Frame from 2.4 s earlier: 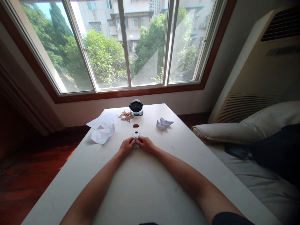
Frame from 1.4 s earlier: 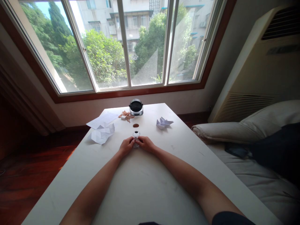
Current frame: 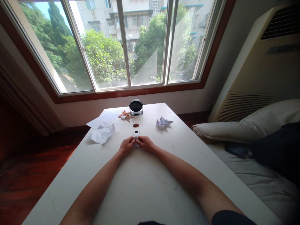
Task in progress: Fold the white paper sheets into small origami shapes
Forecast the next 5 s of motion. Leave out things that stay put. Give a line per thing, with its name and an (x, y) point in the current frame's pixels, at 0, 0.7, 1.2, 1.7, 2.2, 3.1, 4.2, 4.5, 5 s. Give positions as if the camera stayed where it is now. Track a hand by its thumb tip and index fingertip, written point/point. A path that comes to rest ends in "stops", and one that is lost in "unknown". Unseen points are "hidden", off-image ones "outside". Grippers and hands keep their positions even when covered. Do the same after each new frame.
right hand: (137, 141)/(140, 144) (137, 141)/(139, 144) (137, 141)/(139, 144) (137, 141)/(140, 144) (136, 141)/(139, 144) (137, 141)/(140, 144) (138, 144)/(135, 135) stops

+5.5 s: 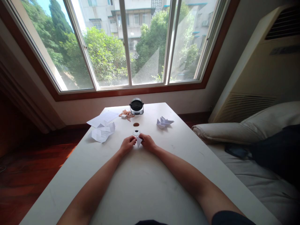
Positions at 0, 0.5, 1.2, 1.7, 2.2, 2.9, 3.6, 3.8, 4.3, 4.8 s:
small folded white paper: (139, 141) (140, 140) (135, 136) (136, 137) (137, 140) stops

